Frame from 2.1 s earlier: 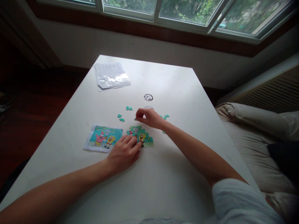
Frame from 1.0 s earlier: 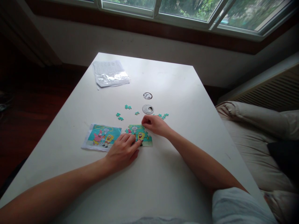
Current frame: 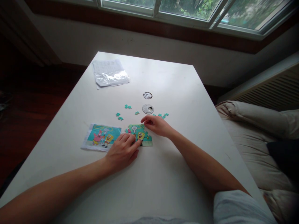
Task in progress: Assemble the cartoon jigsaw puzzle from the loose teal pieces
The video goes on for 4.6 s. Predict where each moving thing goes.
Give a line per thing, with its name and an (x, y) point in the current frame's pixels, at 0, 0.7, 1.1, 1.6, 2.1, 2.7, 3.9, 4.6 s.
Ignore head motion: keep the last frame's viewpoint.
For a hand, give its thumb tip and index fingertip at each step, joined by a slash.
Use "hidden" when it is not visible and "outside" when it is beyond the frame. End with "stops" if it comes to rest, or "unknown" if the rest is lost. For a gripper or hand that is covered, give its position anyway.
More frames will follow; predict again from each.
teal jigsaw piece: (166, 114) (166, 114) (166, 114) (166, 114) (166, 114) (166, 115) (165, 116) (146, 127)
right hand: (147, 125)/(142, 124) (145, 124)/(141, 123) (146, 120)/(143, 120) (154, 113)/(151, 113) (173, 113)/(171, 112) (168, 117)/(168, 116) (168, 118)/(166, 117) (149, 128)/(146, 127)

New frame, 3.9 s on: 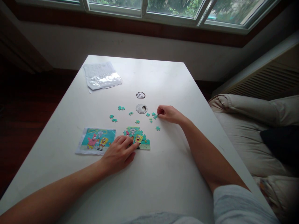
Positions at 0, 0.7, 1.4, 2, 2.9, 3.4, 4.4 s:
teal jigsaw piece: (158, 114) (140, 126) (139, 127) (140, 128) (139, 128) (140, 129) (143, 126)
right hand: (161, 116)/(160, 115) (142, 127)/(139, 127) (142, 127)/(139, 128) (141, 129)/(141, 127) (142, 128)/(140, 128) (142, 129)/(141, 128) (144, 128)/(145, 126)

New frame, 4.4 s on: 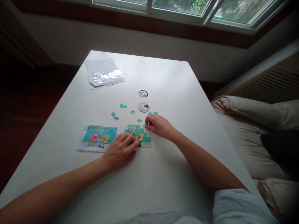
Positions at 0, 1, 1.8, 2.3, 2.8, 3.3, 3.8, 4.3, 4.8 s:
teal jigsaw piece: (145, 125) (150, 122) stops
teal jigsaw piece: hidden (157, 126) (155, 124) (142, 125) stops
right hand: (146, 126)/(147, 125) (161, 128)/(161, 127) (157, 126)/(158, 125) (144, 126)/(142, 126) (144, 126)/(143, 127) (143, 127)/(142, 126) (143, 127)/(143, 127) (146, 126)/(145, 128) (149, 125)/(147, 126)

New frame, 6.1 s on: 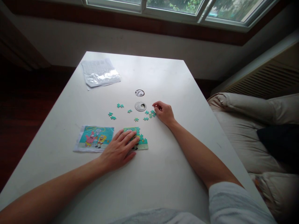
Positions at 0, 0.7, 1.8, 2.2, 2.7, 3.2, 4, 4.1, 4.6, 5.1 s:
partly assembled cartoon jigsaw puzzle: (132, 138) (130, 139) (127, 136) (127, 136) (127, 136) (127, 136) (125, 135) stops
teal jigsaw piece: (137, 129) (136, 130) (134, 127) (134, 127) (134, 127) (134, 127) (132, 126) stops
left hand: (135, 152)/(140, 139) (135, 151)/(139, 140) (134, 152)/(139, 141) (135, 153)/(141, 144) (135, 154)/(142, 146) (135, 155)/(143, 148) (134, 151)/(140, 144) (134, 150)/(140, 144) (130, 143)/(134, 134) (130, 143)/(133, 133)
right hand: (156, 108)/(153, 107) (156, 108)/(152, 107) (156, 108)/(152, 107) (149, 113)/(147, 111) (148, 114)/(146, 112) (149, 111)/(147, 111) (154, 108)/(150, 108) (154, 108)/(151, 108) (157, 106)/(153, 106) (157, 107)/(154, 106)

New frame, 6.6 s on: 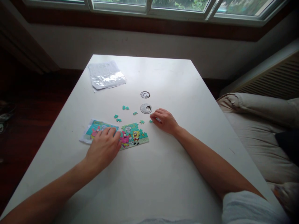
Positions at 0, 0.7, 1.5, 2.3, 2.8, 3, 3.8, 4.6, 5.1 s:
partly assembled cartoon jigsaw puzzle: (133, 136) (134, 135) (139, 134) (141, 134) (141, 136) (139, 135) (142, 134) (142, 137) (141, 137)
cartoon reference picture sheet: (100, 134) (101, 138) (105, 141) (106, 142) (106, 143) (106, 143) (109, 139) stops
teal jigsaw piece: (136, 125) (137, 125) (143, 125) (145, 125) (145, 126) (144, 126) (145, 125) (146, 128) (145, 128)
left hand: (121, 140)/(120, 137) (132, 148)/(134, 137) (137, 153)/(140, 138) (136, 151)/(141, 141) (142, 165)/(146, 151) (139, 161)/(144, 148) (136, 157)/(142, 145) (138, 157)/(143, 149) (138, 157)/(143, 149)
right hand: (153, 119)/(151, 120) (151, 118)/(150, 120) (158, 110)/(156, 111) (165, 107)/(163, 108) (164, 109)/(162, 110) (164, 109)/(161, 110) (155, 114)/(153, 115) (146, 123)/(144, 121) (148, 122)/(149, 122)

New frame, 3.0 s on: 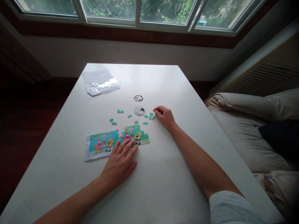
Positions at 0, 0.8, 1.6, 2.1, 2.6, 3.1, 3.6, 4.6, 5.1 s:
teal jigsaw piece: (136, 122) (136, 122) (139, 123) (141, 123) (142, 119) (142, 118) (143, 117) (144, 118) (140, 123)
right hand: (156, 111)/(154, 112) (148, 116)/(146, 117) (140, 124)/(139, 123) (142, 124)/(143, 123) (143, 119)/(141, 116) (145, 118)/(141, 117) (145, 118)/(142, 117) (146, 118)/(142, 118) (144, 121)/(140, 121)

